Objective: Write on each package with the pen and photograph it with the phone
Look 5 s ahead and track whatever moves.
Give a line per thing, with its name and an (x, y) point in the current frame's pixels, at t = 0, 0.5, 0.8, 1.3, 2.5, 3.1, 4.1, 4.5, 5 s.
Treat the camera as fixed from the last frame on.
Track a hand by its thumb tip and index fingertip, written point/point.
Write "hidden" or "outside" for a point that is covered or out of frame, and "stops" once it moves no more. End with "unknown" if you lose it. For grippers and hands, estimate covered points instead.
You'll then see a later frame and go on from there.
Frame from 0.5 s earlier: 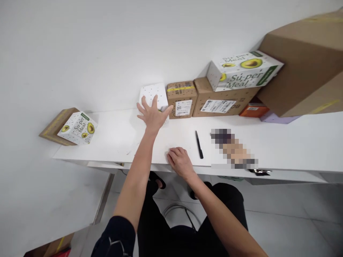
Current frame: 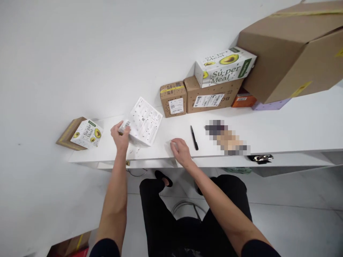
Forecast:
large white avocado-print box: (142, 123) (159, 137) (160, 137) (161, 137) (162, 139) (161, 138) (161, 138) (162, 138) (161, 133)
black pen: (194, 138) (194, 138) (194, 138) (194, 138) (194, 138) (194, 138) (193, 134) (195, 135) (205, 125)
right hand: (172, 143)/(170, 141) (188, 137)/(180, 139) (187, 138)/(180, 140) (187, 138)/(181, 139) (182, 142)/(180, 146) (182, 147)/(179, 145) (192, 137)/(195, 130) (194, 137)/(191, 135) (201, 119)/(203, 122)

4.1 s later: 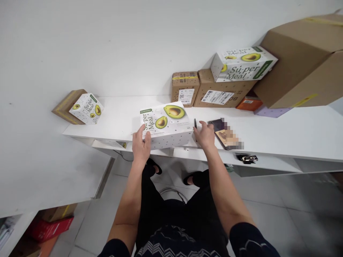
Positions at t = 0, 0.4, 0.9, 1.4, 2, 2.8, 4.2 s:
black pen: (196, 126) (198, 126) (221, 113) (192, 105) (191, 105) (213, 104) (184, 132)
left hand: (148, 132)/(144, 125) (149, 131)/(145, 125) (155, 126)/(149, 119) (171, 130)/(172, 124) (170, 130)/(171, 123) (170, 130)/(171, 124) (168, 133)/(171, 123)
right hand: (195, 128)/(198, 122) (196, 128)/(194, 127) (216, 107)/(215, 112) (181, 107)/(182, 108) (181, 108)/(182, 113) (204, 102)/(201, 108) (218, 135)/(227, 130)

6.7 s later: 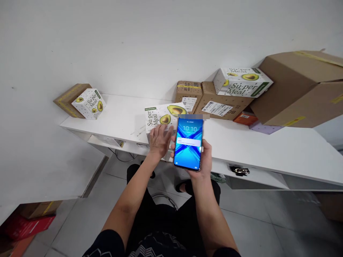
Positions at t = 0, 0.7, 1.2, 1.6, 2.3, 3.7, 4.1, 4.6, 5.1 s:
large white avocado-print box: (165, 120) (153, 117) (109, 104) (107, 102) (103, 100) stops
black pen: (186, 135) (186, 135) (186, 135) (186, 135) (186, 135) (186, 135) (186, 135) (187, 133) (192, 131)
smartphone with decorated back: (189, 143) (225, 146) (227, 141) (230, 142) stops
small dotted cardboard box with yellow tape: (188, 97) (188, 97) (188, 97) (188, 97) (187, 93) (160, 115) stops
left hand: (169, 136)/(172, 126) (157, 129)/(158, 119) (121, 101)/(115, 101) unknown
right hand: (203, 138)/(182, 134) (219, 147)/(226, 141) (218, 140)/(223, 137) (203, 137)/(201, 137) (206, 137)/(202, 138) (206, 139)/(206, 140) (206, 139)/(205, 141) (184, 136)/(188, 136) (191, 134)/(192, 137)

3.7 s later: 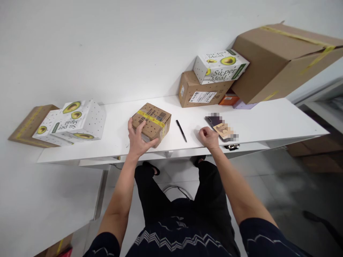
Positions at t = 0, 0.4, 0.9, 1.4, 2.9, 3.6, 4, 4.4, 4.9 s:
black pen: (181, 131) (181, 131) (181, 130) (186, 128) (178, 130) (191, 121) (218, 114) (223, 108) (164, 107)
small dotted cardboard box with yellow tape: (152, 124) (151, 125) (151, 127) (150, 126) (146, 124) (162, 130) stops
left hand: (157, 140)/(146, 122) (156, 140)/(145, 124) (159, 142)/(143, 125) (160, 141)/(142, 123) (133, 139)/(137, 133) (149, 136)/(146, 129) (151, 137)/(144, 128) (166, 138)/(162, 129) (167, 133)/(160, 124)
right hand: (201, 131)/(200, 133) (201, 132)/(200, 134) (180, 134)/(183, 132) (186, 131)/(187, 134) (178, 132)/(180, 134) (189, 125)/(189, 128) (212, 116)/(211, 121) (219, 104)/(207, 111) (153, 107)/(151, 108)

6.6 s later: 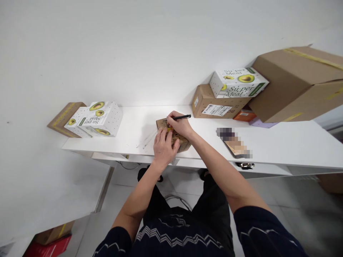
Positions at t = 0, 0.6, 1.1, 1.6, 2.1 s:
black pen: (178, 118) (178, 117) (181, 117) (211, 126) (195, 137)
right hand: (169, 118)/(169, 121) (168, 118)/(169, 122) (170, 115)/(170, 116) (204, 122)/(203, 128) (199, 136)/(203, 135)

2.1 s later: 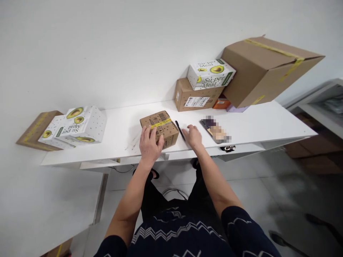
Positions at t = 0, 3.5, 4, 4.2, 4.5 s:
smartphone with decorated back: (215, 130) (148, 135) (148, 135) (149, 135) (177, 130)
right hand: (185, 130)/(188, 128) (156, 128)/(138, 130) (156, 127)/(138, 130) (156, 128)/(138, 130) (186, 125)/(167, 122)

